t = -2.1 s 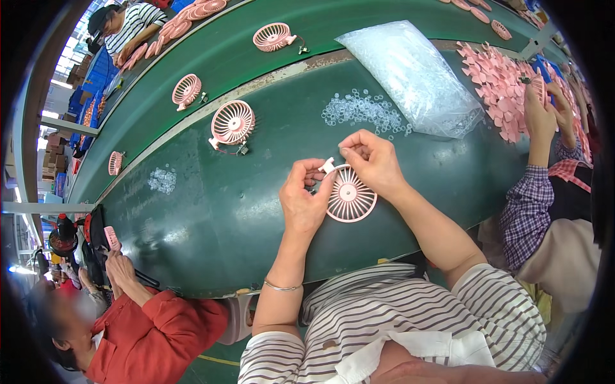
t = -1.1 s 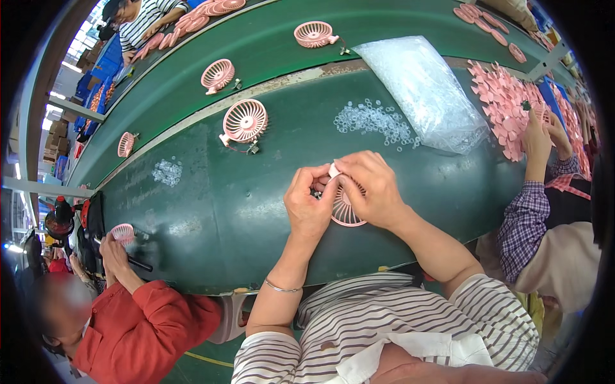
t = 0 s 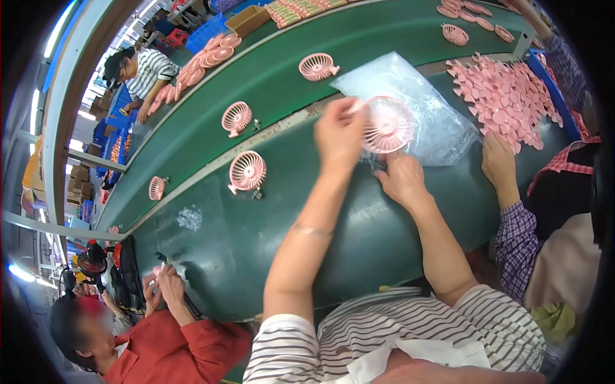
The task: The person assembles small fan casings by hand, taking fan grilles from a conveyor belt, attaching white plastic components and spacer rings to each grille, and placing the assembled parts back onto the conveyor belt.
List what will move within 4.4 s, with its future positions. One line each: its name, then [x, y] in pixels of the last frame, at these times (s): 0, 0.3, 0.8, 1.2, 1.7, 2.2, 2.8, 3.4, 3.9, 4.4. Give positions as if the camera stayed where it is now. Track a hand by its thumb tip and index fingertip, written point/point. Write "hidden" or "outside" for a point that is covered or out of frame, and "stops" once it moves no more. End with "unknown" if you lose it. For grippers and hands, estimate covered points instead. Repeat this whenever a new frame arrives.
pink fan grille: [385, 125] [434, 108] stops
pink fan grille: [316, 66] [324, 65] [287, 197] [308, 223] [320, 229] [331, 236] [334, 229] [328, 240] [334, 233] [335, 204]
left hand: [359, 118]/[349, 108] [330, 68]/[317, 62] [330, 177]/[323, 174] [303, 202]/[292, 192] [310, 209]/[301, 200] [327, 218]/[317, 201] [329, 212]/[317, 200] [327, 215]/[316, 203] [323, 213]/[316, 200] [322, 179]/[319, 166]
right hand: [385, 171]/[390, 160] [384, 179]/[385, 171] [379, 168]/[374, 165] [366, 170]/[361, 169] [355, 175]/[352, 173] [337, 197]/[333, 186] [337, 194]/[333, 180] [332, 219]/[323, 212] [365, 171]/[360, 167] [351, 185]/[355, 180]

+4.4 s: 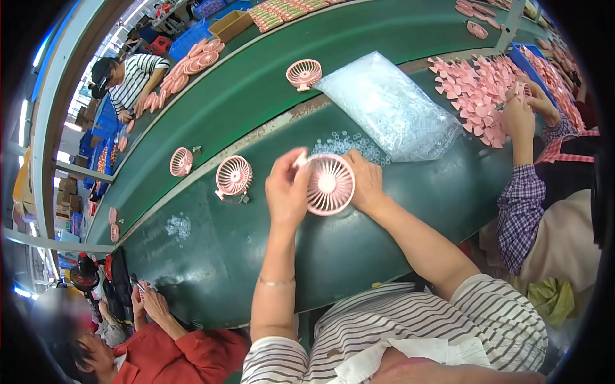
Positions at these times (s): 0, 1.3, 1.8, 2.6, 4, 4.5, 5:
pink fan grille: [328, 183] [439, 86] [439, 86] [439, 86] [439, 86] hidden hidden
pink fan grille: [304, 73] [327, 194] [326, 198] [338, 213] [330, 135] [419, 77] [419, 77]
pink fan grille: [181, 161] [181, 161] [181, 161] [181, 161] [181, 161] [250, 96] [271, 93]
left hand: [313, 162]/[308, 149] [312, 181]/[302, 168] [311, 193]/[299, 182] [321, 196]/[312, 184] [311, 127]/[302, 116] [248, 97]/[245, 101] [261, 110]/[256, 113]
right hand: [341, 169]/[344, 164] [328, 158]/[329, 157] [327, 177]/[328, 173] [330, 174]/[329, 171] [354, 163]/[357, 157] [348, 163]/[353, 157] [355, 159]/[359, 152]

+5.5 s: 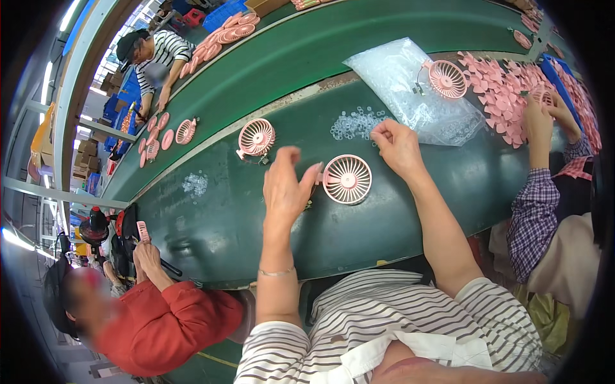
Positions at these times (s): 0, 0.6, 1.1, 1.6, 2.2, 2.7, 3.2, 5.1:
pink fan grille: [347, 180] [354, 192] [355, 200] [344, 200] [341, 207] [328, 190] [451, 84] [451, 84]
pink fan grille: [257, 137] [257, 137] [257, 137] [257, 137] [257, 137] [257, 137] [257, 137] [337, 188]
left hand: [322, 170]/[301, 154] [337, 186]/[328, 169] [344, 189]/[336, 174] [337, 186]/[329, 174] [333, 192]/[326, 175] [312, 180]/[305, 169] [380, 75]/[357, 61] [333, 178]/[323, 170]
right hand: [374, 137]/[378, 136] [358, 156]/[355, 151] [348, 165]/[348, 166] [341, 181]/[338, 173] [345, 173]/[336, 165] [384, 148]/[386, 148] [379, 142]/[384, 138] [349, 161]/[351, 156]

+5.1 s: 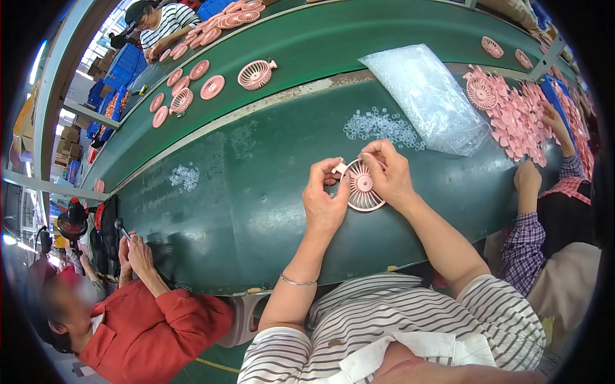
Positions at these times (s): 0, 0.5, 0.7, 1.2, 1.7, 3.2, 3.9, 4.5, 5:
pink fan grille: [363, 183] [368, 197] [369, 201] [368, 208] [368, 197] [470, 79] stops
pink fan grille: [255, 75] [255, 75] [255, 75] [255, 75] [255, 75] [255, 75] [365, 152] [357, 183] [339, 181]
left hand: [347, 173]/[337, 164] [354, 181]/[347, 168] [356, 184]/[348, 171] [355, 188]/[348, 176] [354, 179]/[348, 168] [367, 44]/[357, 35] [324, 156]/[319, 155] [341, 176]/[328, 179] [335, 175]/[314, 164]
right hand: [364, 157]/[367, 153] [366, 159]/[363, 153] [364, 165]/[362, 159] [363, 172]/[362, 167] [363, 166]/[360, 163] [398, 133]/[397, 128] [403, 117]/[400, 113] [397, 116]/[397, 110] [382, 122]/[379, 117]

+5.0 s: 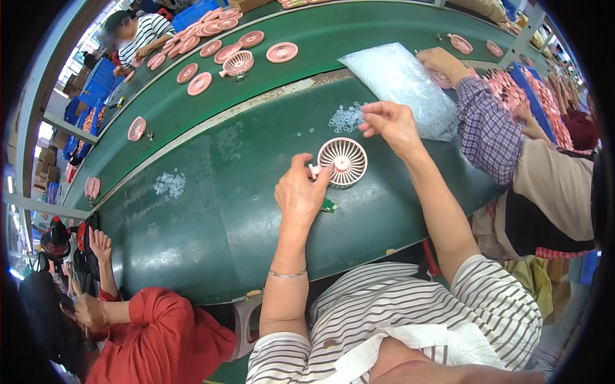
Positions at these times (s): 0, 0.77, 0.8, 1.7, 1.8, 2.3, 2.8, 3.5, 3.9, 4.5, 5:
pink fan grille: [342, 162] [353, 160] [353, 160] [340, 136] [344, 108] [449, 65] [449, 65] [449, 65] [449, 65] [449, 65] hidden
pink fan grille: [237, 63] [237, 63] [237, 63] [237, 63] [237, 63] [237, 63] [314, 39] [368, 140] [367, 159] [361, 168] [363, 171]
left hand: [329, 166]/[307, 159] [329, 159]/[316, 147] [330, 158]/[315, 145] [303, 138]/[291, 130] [312, 114]/[302, 109] [307, 51]/[295, 52] [288, 46]/[281, 41] [333, 145]/[322, 126] [342, 160]/[330, 148] [340, 160]/[332, 151] [344, 160]/[330, 156]
right hand: [368, 115]/[364, 111] [351, 136]/[350, 133] [352, 136]/[351, 132] [350, 135]/[347, 135] [346, 140]/[344, 140] [339, 146]/[337, 145] [339, 150]/[336, 148] [353, 125]/[351, 123] [347, 137]/[344, 133] [346, 140]/[343, 137] [344, 147]/[341, 144]

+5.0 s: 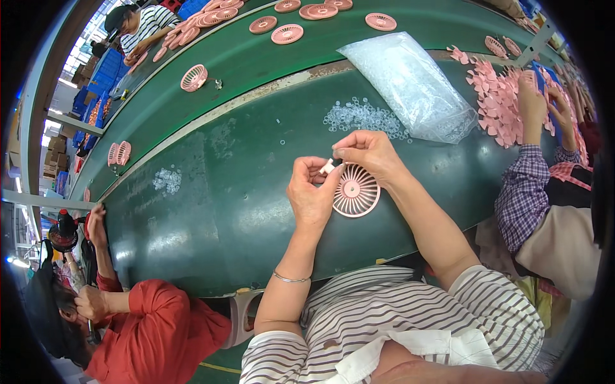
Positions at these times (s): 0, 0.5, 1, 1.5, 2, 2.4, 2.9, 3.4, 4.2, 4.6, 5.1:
pink fan grille: [353, 189] [355, 193] [342, 189] [328, 166] [459, 64] stops
pink fan grille: [194, 78] [194, 78] [194, 78] [194, 78] [194, 78] [194, 78] [236, 132] [257, 192] [347, 167] [340, 148] [328, 170]
left hand: [339, 167]/[323, 163] [342, 171]/[330, 177] [330, 163]/[319, 160] [301, 151]/[293, 145] [373, 60]/[372, 52] [235, 72]/[228, 63] [264, 142]/[258, 144] [262, 166]/[262, 144] [332, 157]/[320, 148] [338, 160]/[327, 157] [338, 165]/[323, 164]
right hand: [340, 152]/[337, 149] [339, 158]/[338, 155] [337, 166]/[319, 145] [352, 123]/[340, 128] [342, 137]/[340, 143] [340, 150]/[338, 148] [295, 153]/[290, 144] [284, 140]/[283, 130] [341, 128]/[342, 128] [338, 143]/[339, 142] [338, 151]/[337, 151]

